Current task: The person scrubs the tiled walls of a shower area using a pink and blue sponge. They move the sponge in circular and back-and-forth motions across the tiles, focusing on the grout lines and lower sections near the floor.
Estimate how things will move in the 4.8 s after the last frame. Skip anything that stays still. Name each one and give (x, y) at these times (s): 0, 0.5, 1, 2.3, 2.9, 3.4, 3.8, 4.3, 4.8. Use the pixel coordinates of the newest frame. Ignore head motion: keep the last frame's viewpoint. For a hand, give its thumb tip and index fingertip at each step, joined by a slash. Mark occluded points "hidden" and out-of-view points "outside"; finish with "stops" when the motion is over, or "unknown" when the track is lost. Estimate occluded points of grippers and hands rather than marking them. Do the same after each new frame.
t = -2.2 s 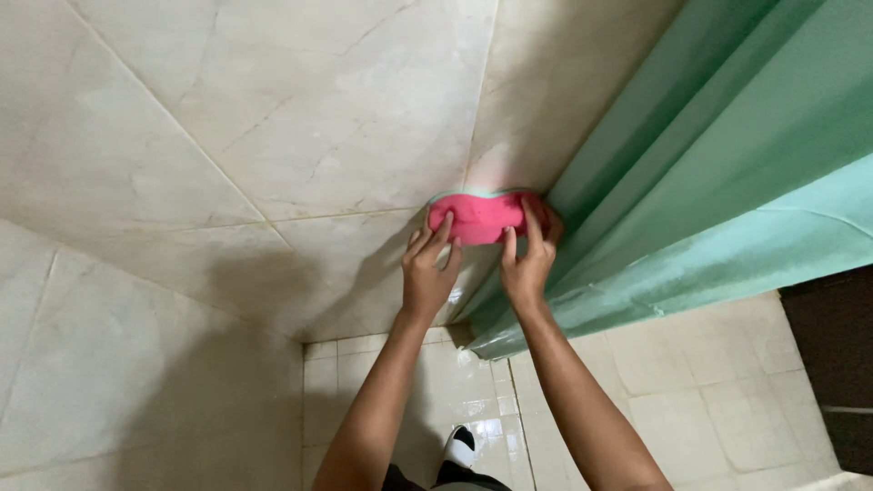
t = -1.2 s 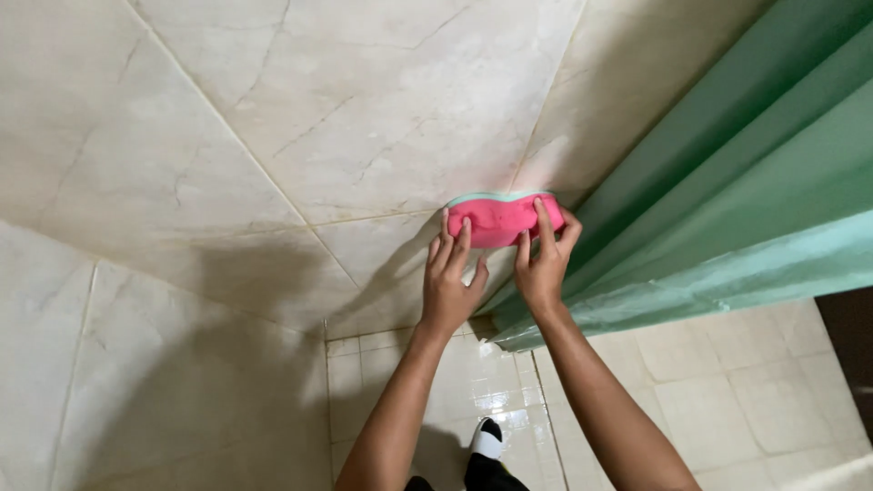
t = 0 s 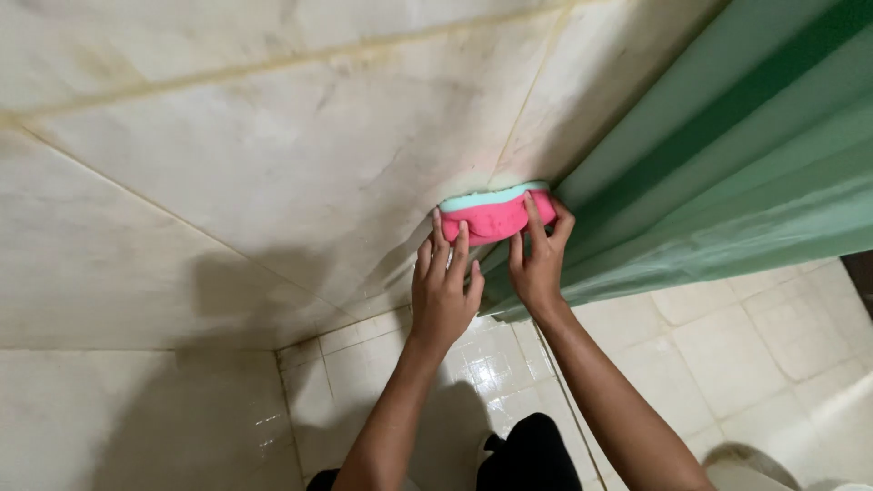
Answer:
pink and blue sponge: (494, 213) (469, 191) (456, 210) (393, 138) (403, 211) (397, 176) (383, 184) (259, 174) (181, 166)
left hand: (474, 263)/(462, 222) (445, 242)/(432, 196) (438, 247)/(430, 202) (358, 188)/(318, 127) (381, 254)/(360, 210) (371, 228)/(341, 177) (364, 244)/(333, 194) (249, 220)/(179, 177) (170, 214)/(80, 168)
right hand: (517, 233)/(528, 193) (494, 210)/(506, 173) (474, 226)/(483, 194) (411, 173)/(445, 115) (422, 229)/(433, 193) (418, 198)/(437, 157) (406, 209)/(422, 167) (305, 213)/(303, 159) (238, 197)/(226, 149)

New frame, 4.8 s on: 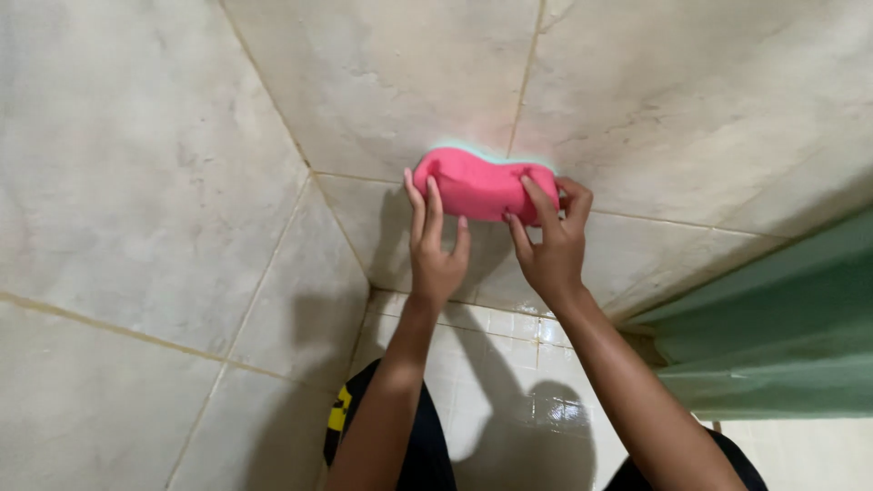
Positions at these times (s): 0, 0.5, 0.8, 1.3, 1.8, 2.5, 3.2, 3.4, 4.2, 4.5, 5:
pink and blue sponge: (486, 184) (384, 169) (371, 193) (412, 197) (465, 193) (587, 211) (581, 245) (598, 234) (612, 193) (622, 180) (622, 183)
left hand: (459, 217)/(430, 174) (368, 198)/(326, 159) (360, 218)/(321, 187) (391, 235)/(361, 193) (447, 222)/(421, 187) (559, 248)/(547, 201) (571, 281)/(560, 240) (579, 275)/(570, 229) (594, 237)/(587, 191) (593, 219)/(588, 175) (606, 216)/(594, 178)
right hand: (508, 215)/(527, 178) (411, 199)/(412, 161) (400, 221)/(394, 188) (440, 224)/(439, 194) (492, 221)/(498, 186) (613, 232)/(624, 203) (605, 271)/(609, 240) (621, 262)/(629, 230) (629, 221)/(650, 185) (645, 208)/(662, 169) (615, 220)/(647, 176)

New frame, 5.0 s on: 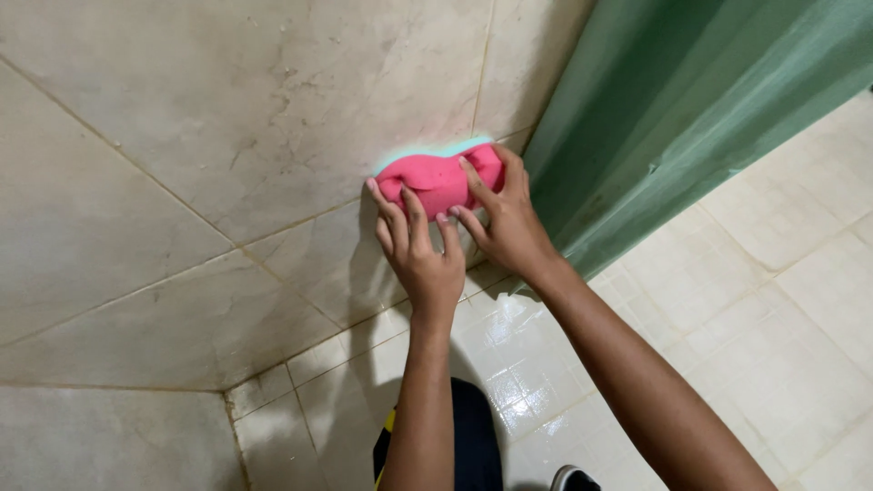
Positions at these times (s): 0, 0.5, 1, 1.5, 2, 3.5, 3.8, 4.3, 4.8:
pink and blue sponge: (439, 177) (443, 176) (466, 186) (477, 245) (461, 232) (419, 240) (385, 213) (401, 233) (411, 221)
left hand: (439, 217)/(408, 186) (448, 212)/(416, 184) (456, 232)/(426, 196) (467, 281)/(444, 254) (449, 290)/(414, 249) (438, 281)/(384, 253) (397, 253)/(334, 228) (419, 264)/(376, 246) (427, 252)/(391, 227)
right hand: (454, 213)/(459, 160) (458, 209)/(462, 160) (477, 211)/(494, 163) (489, 265)/(493, 230) (478, 252)/(488, 212) (435, 255)/(433, 225) (407, 227)/(412, 191) (427, 250)/(419, 216) (442, 238)/(430, 208)

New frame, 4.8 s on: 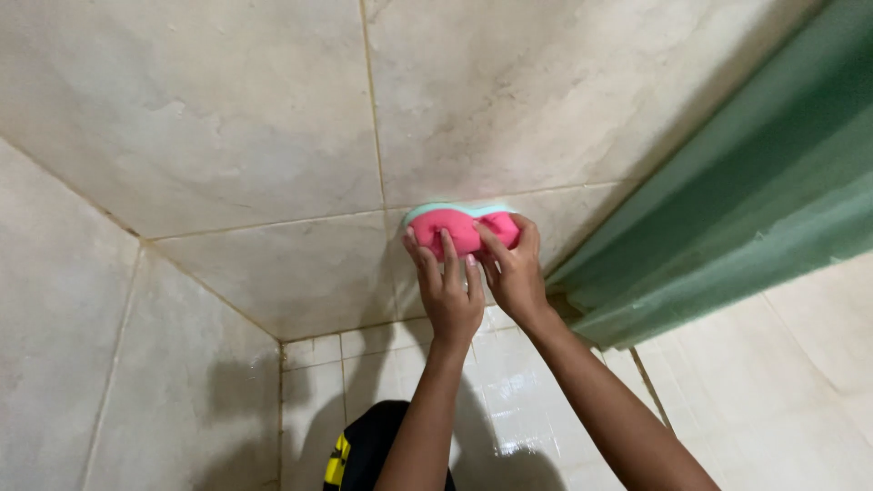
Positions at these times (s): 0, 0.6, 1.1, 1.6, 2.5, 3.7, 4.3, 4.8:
pink and blue sponge: (461, 230) (505, 211) (512, 241) (533, 178) (418, 227) (286, 255) (349, 269) (404, 272)
left hand: (469, 260)/(444, 230) (506, 249)/(478, 217) (521, 267)/(494, 239) (525, 211)/(495, 175) (418, 248)/(376, 224) (282, 277)/(237, 260) (338, 288)/(316, 273) (405, 307)/(367, 270)
right hand: (482, 252)/(479, 222) (524, 232)/(528, 199) (527, 261)/(525, 236) (541, 201)/(553, 163) (434, 251)/(438, 220) (331, 287)/(308, 256) (389, 291)/(365, 271) (436, 288)/(427, 264)

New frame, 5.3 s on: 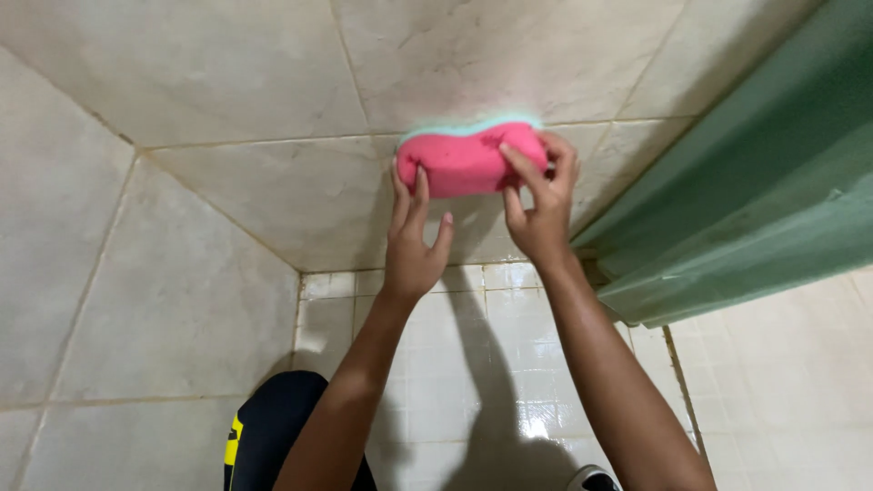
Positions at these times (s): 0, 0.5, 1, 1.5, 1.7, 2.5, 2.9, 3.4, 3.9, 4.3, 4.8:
pink and blue sponge: (471, 158) (496, 209) (518, 144) (502, 209) (504, 212) (503, 233) (461, 225) (449, 245) (405, 233) (418, 232) (405, 219)
left hand: (447, 213)/(422, 163) (484, 251)/(471, 210) (495, 201)/(474, 148) (492, 250)/(472, 213) (494, 250)/(478, 217) (489, 262)/(477, 236) (458, 255)/(433, 231) (447, 270)/(419, 251) (406, 251)/(372, 236) (417, 254)/(385, 234) (402, 240)/(369, 218)
right hand: (514, 183)/(507, 144) (529, 227)/(521, 200) (552, 163)/(556, 131) (508, 228)/(524, 196) (512, 229)/(527, 202) (515, 245)/(525, 221) (475, 240)/(485, 215) (461, 260)/(464, 237) (423, 249)/(424, 222) (437, 249)/(427, 223) (429, 238)/(422, 211)

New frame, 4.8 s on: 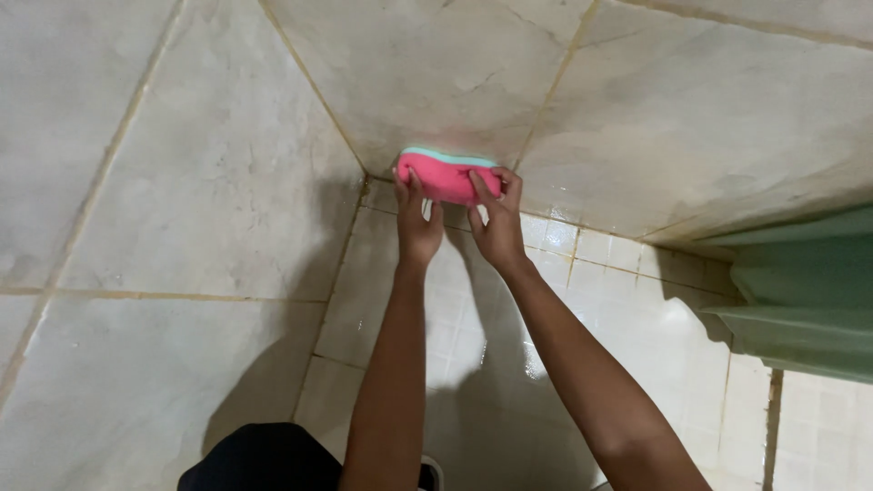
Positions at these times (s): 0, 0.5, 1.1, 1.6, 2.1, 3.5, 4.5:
pink and blue sponge: (449, 176) (496, 199) (551, 206) (651, 161) (686, 172) (806, 173) (726, 199)
left hand: (435, 197)/(407, 164) (479, 240)/(461, 197) (532, 252)/(518, 199) (604, 217)/(609, 144) (627, 229)/(651, 161) (716, 259)/(737, 158) (680, 266)/(690, 189)
right hand: (470, 204)/(473, 171) (517, 219)/(514, 191) (577, 219)/(585, 188) (682, 183)/(708, 144) (666, 211)/(749, 160) (790, 209)/outside (717, 219)/(788, 181)

